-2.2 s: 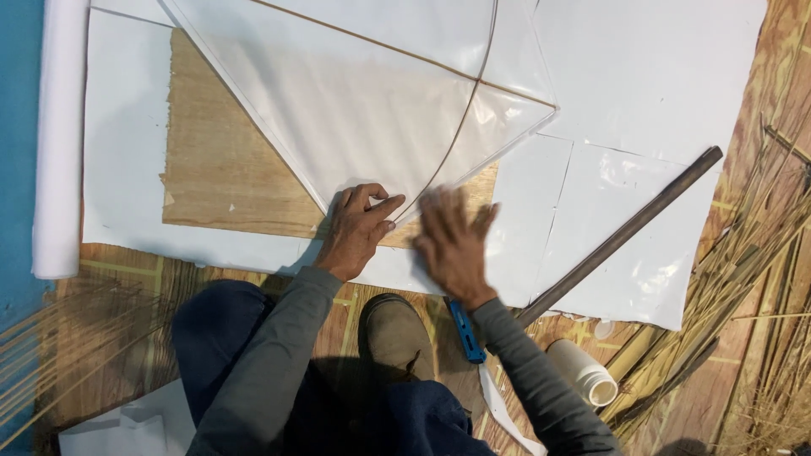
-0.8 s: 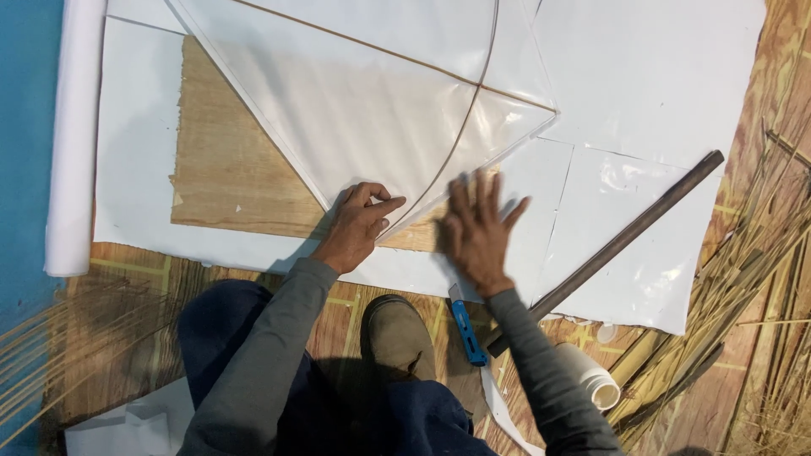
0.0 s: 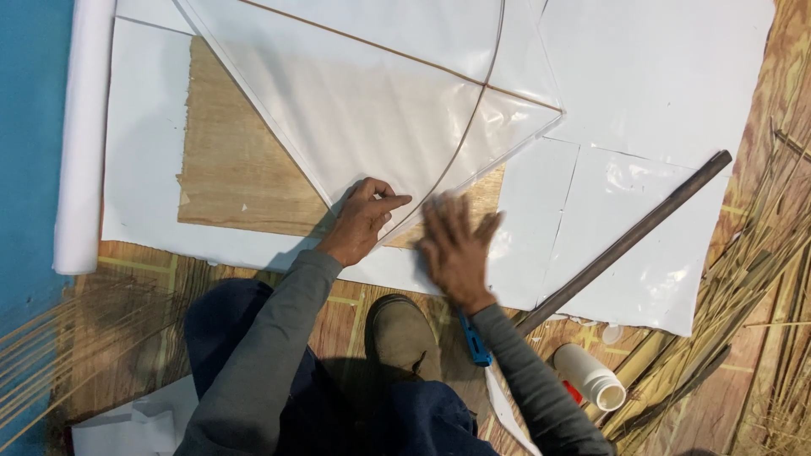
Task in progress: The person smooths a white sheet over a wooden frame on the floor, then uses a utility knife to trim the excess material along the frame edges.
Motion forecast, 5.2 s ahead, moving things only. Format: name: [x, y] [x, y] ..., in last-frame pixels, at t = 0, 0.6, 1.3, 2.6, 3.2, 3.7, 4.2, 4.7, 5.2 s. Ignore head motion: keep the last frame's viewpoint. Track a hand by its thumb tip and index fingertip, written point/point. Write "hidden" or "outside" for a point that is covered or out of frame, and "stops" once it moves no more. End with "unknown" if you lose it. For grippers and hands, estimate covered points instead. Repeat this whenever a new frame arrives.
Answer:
translucent white kite with bamboo frame: [383, 72] [382, 72] [381, 72] [410, 67] stops
left hand: [386, 210]/[409, 197] [389, 212]/[410, 200] [396, 227]/[415, 202] [423, 207]/[437, 183] [397, 228]/[407, 195] [404, 228]/[409, 196] stops
right hand: [420, 239]/[424, 200] [390, 273]/[388, 237] [440, 228]/[434, 188] [581, 394]/[595, 394] [558, 347]/[582, 334] [409, 256]/[413, 215] [402, 268]/[401, 233] [450, 220]/[456, 180] [454, 217]/[455, 183]

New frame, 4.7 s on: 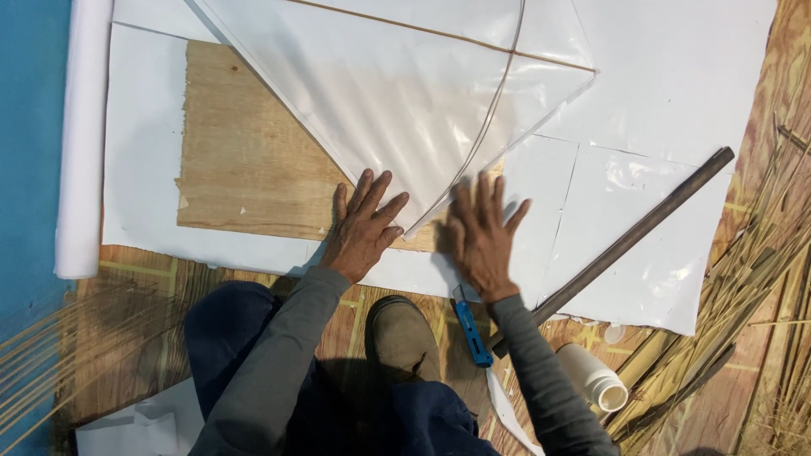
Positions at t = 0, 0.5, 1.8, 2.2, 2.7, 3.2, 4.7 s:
left hand: [403, 227]/[408, 197] [403, 228]/[409, 198] [404, 228]/[408, 196] [402, 228]/[409, 198] [384, 229]/[383, 197] [383, 236]/[391, 208] [397, 266]/[392, 236]
right hand: [449, 219]/[455, 178] [454, 216]/[455, 181] [415, 255]/[412, 220] [502, 178]/[505, 143] [544, 188]/[566, 160] [409, 267]/[401, 229] [611, 83]/[641, 62]

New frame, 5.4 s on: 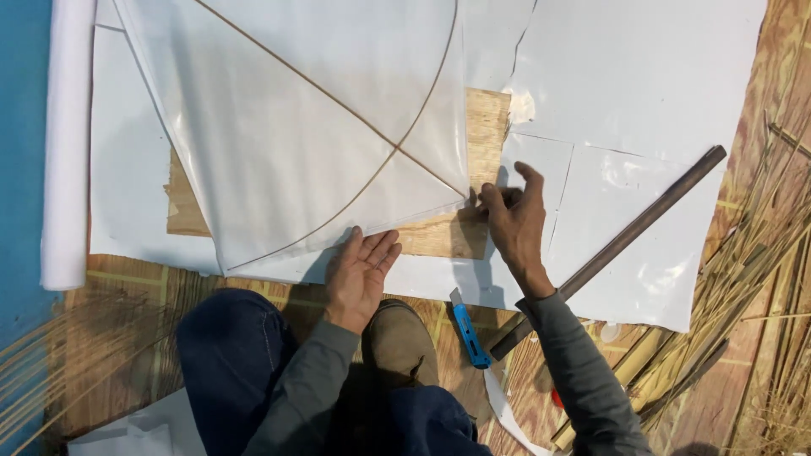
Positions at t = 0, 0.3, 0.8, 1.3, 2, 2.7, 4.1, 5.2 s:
translucent white kite with bamboo frame: [310, 101] [308, 101] [308, 98] [312, 99] [309, 97] [309, 107] [310, 108] [382, 81]
left hand: [356, 231]/[376, 226] [366, 237]/[380, 241] [445, 217]/[442, 184] [437, 212]/[440, 190] [423, 211]/[436, 191] [376, 243]/[361, 214] [358, 230]/[356, 213] [397, 217]/[394, 192]
right hand: [483, 185]/[516, 166] [469, 198]/[470, 156] [468, 217]/[469, 168] [468, 203]/[475, 167] [475, 168]/[489, 133] [423, 251]/[407, 210] [380, 274]/[375, 225] [422, 248]/[426, 206]

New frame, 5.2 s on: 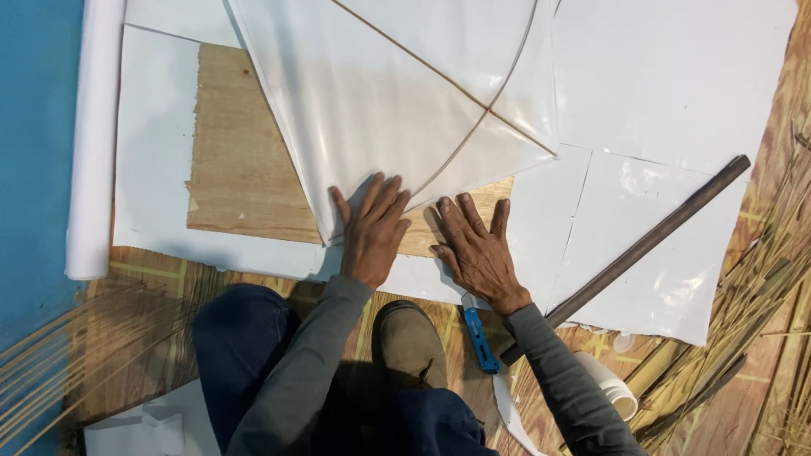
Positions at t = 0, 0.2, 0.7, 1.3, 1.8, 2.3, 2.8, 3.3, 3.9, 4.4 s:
left hand: [409, 217]/[407, 192] [395, 221]/[392, 206] [391, 224]/[388, 214] [382, 215]/[380, 215] [381, 213]/[378, 215] [374, 224]/[362, 222] [359, 224]/[351, 228] [356, 220]/[345, 223] [344, 228]/[332, 213] [394, 271]/[375, 237]
right hand: [434, 249]/[438, 207] [427, 250]/[426, 210] [426, 250]/[424, 211] [426, 250]/[422, 211] [421, 245]/[418, 204] [405, 236]/[401, 195] [406, 232]/[404, 192] [406, 232]/[403, 191] [332, 179]/[337, 132] [333, 175]/[339, 130]

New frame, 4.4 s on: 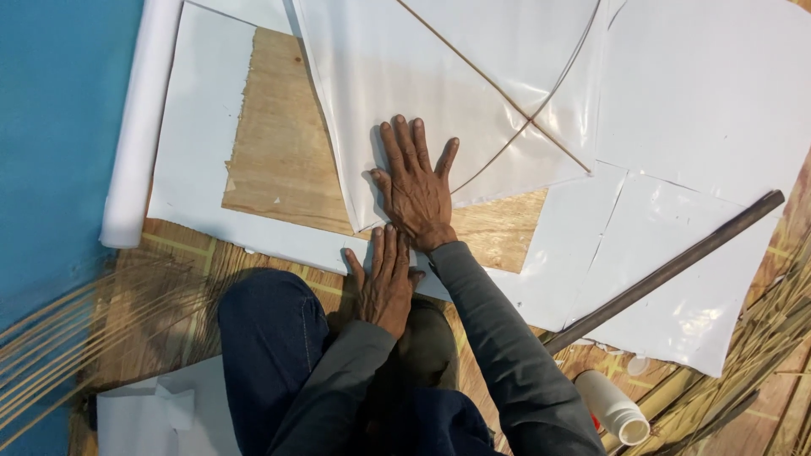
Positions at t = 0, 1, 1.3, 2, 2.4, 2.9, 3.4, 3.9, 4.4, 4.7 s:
translucent white kite with bamboo frame: [447, 82] [446, 79] [445, 80] [445, 80] [447, 85] [445, 72] [437, 66] [440, 65] [443, 68] [434, 68]
left hand: [418, 271]/[404, 235] [396, 257]/[367, 224] [398, 258]/[368, 225] [399, 258]/[368, 225] [400, 262]/[365, 224] [397, 258]/[368, 224] [364, 285]/[338, 246] [298, 297]/[270, 263] [370, 257]/[343, 226] [388, 259]/[358, 214]
right hand: [372, 169]/[382, 126] [369, 172]/[380, 127] [371, 163]/[388, 118] [353, 175]/[357, 125] [493, 132]/[515, 83] [340, 171]/[349, 123] [335, 172]/[351, 123] [303, 190]/[305, 144] [314, 164]/[310, 117] [330, 184]/[331, 132]

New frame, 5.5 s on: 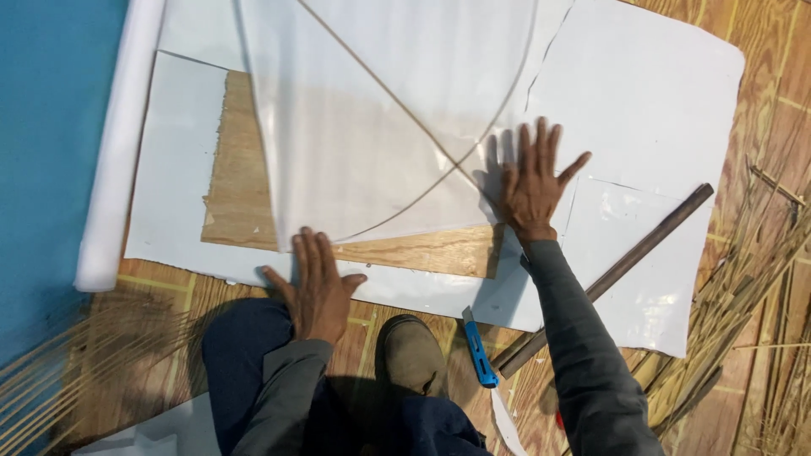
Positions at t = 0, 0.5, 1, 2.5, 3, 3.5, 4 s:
translucent white kite with bamboo frame: [387, 99] [366, 102] [370, 97] [374, 122] [405, 133] [384, 150] [382, 138]
left hand: [366, 278]/[322, 234] [376, 278]/[347, 234] [379, 273]/[350, 231] [344, 285]/[320, 276] [403, 293]/[388, 282] [362, 260]/[359, 267] [387, 240]/[389, 249]
right hand: [508, 162]/[523, 123] [451, 172]/[465, 128] [565, 164]/[568, 145] [406, 291]/[411, 274] [431, 288]/[433, 279] [452, 285]/[453, 275] [496, 252]/[504, 235]

